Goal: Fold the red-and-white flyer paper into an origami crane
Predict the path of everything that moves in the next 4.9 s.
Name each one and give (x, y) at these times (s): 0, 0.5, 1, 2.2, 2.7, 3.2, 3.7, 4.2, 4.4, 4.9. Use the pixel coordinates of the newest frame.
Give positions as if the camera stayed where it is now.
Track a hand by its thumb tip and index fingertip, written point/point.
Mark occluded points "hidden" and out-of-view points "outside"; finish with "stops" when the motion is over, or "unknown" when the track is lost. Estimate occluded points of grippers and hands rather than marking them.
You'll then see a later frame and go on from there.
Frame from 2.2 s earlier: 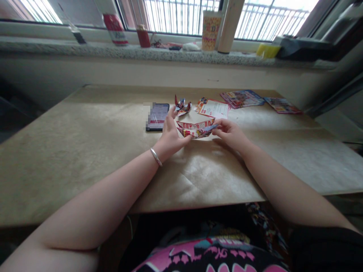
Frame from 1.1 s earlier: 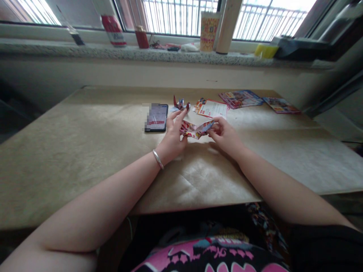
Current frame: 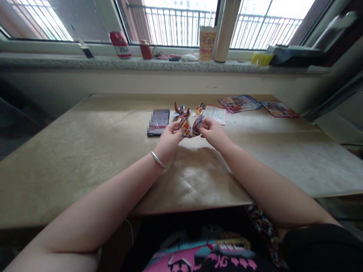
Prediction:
red-and-white folded flyer paper: (191, 128) (194, 129) (194, 128) (193, 128) (193, 129) (194, 129) (193, 133) (193, 135) (193, 136) (194, 139)
left hand: (187, 126)/(186, 124) (197, 133)/(196, 125) (197, 136)/(194, 131) (197, 140)/(193, 133) (196, 141)/(194, 132) (193, 136)/(193, 132) (193, 129)/(189, 130) (194, 131)/(191, 132) stops
right hand: (194, 127)/(196, 126) (196, 128)/(198, 129) (195, 129)/(198, 132) (191, 139)/(194, 134) (191, 141)/(193, 134) (194, 137)/(194, 133) (192, 137)/(195, 134) (194, 133)/(198, 134) (194, 134)/(197, 131) (194, 134)/(198, 135)

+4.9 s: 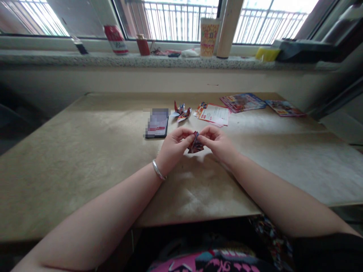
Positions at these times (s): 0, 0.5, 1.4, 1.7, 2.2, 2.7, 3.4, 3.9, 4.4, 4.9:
left hand: (199, 136)/(194, 137) (198, 138)/(193, 138) (193, 141)/(193, 144) (194, 140)/(193, 144) (201, 145)/(200, 134) (199, 140)/(198, 131) (196, 137)/(192, 129) (192, 136)/(192, 129) (191, 144)/(196, 129) (194, 146)/(197, 140)
right hand: (196, 137)/(200, 138) (197, 136)/(199, 136) (197, 144)/(199, 144) (199, 143)/(199, 143) (202, 134)/(203, 135) (198, 136)/(198, 135) (196, 137)/(198, 135) (195, 141)/(199, 139) (199, 139)/(199, 134) (194, 145)/(194, 141)

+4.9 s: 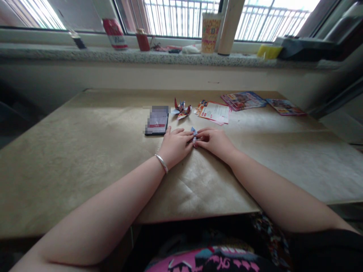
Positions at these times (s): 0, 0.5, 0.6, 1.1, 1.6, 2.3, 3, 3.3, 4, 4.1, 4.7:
left hand: (194, 144)/(197, 138) (193, 144)/(196, 138) (193, 144)/(195, 139) (189, 137)/(193, 136) (190, 138)/(193, 132) (190, 139)/(193, 132) (193, 141)/(192, 133) (194, 141)/(193, 131) (192, 144)/(197, 144) (192, 143)/(197, 143) (191, 141)/(191, 141)
right hand: (194, 143)/(194, 139) (194, 146)/(194, 137) (194, 146)/(193, 135) (194, 147)/(193, 129) (193, 147)/(193, 128) (200, 139)/(195, 127) (195, 146)/(195, 135) (194, 146)/(194, 136) (200, 145)/(196, 145) (199, 144)/(196, 145) (201, 140)/(200, 141)

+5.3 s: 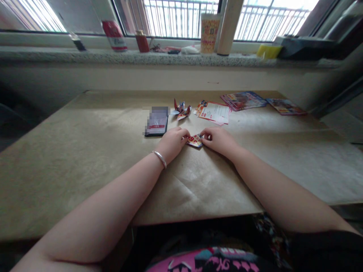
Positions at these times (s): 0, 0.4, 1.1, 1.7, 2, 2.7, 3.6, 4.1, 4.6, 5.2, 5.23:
right hand: (202, 139)/(200, 138) (201, 141)/(200, 137) (201, 141)/(202, 143) (207, 142)/(206, 142) (209, 142)/(210, 144) (206, 140)/(208, 142) (201, 136)/(201, 137) (204, 141)/(201, 141) (206, 142)/(204, 142) (200, 143)/(199, 140) (200, 143)/(199, 140)

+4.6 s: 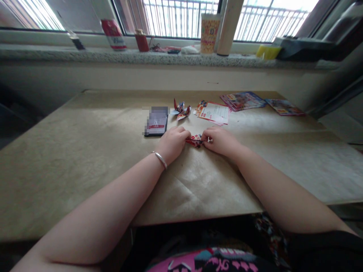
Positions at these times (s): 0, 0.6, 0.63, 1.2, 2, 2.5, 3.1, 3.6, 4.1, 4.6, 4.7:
left hand: (185, 139)/(189, 141) (185, 141)/(187, 144) (186, 141)/(187, 144) (195, 147)/(190, 143) (194, 144)/(191, 134) (192, 143)/(188, 131) (193, 145)/(187, 130) (193, 145)/(189, 133) (191, 142)/(191, 134) stops
right hand: (205, 142)/(203, 143) (200, 143)/(198, 141) (199, 144)/(198, 141) (198, 143)/(196, 138) (199, 143)/(199, 143) (196, 147)/(194, 138) (197, 149)/(193, 138) (197, 144)/(196, 141) (197, 145)/(193, 132) (195, 145)/(195, 129) (196, 144)/(197, 129)

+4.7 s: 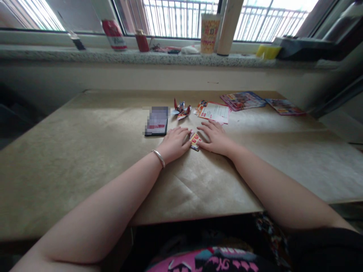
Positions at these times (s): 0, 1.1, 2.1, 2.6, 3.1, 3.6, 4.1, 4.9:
left hand: (191, 142)/(191, 132) (186, 139)/(187, 138) (190, 140)/(189, 141) (193, 143)/(192, 141) (192, 142)/(190, 135) (191, 141)/(190, 138) (189, 139)/(191, 138) (190, 141)/(195, 143)
right hand: (196, 144)/(197, 128) (206, 137)/(200, 135) (200, 141)/(197, 137) (200, 141)/(202, 139) (197, 142)/(199, 137) (199, 141)/(200, 140) (201, 139)/(200, 139) (204, 141)/(198, 143)

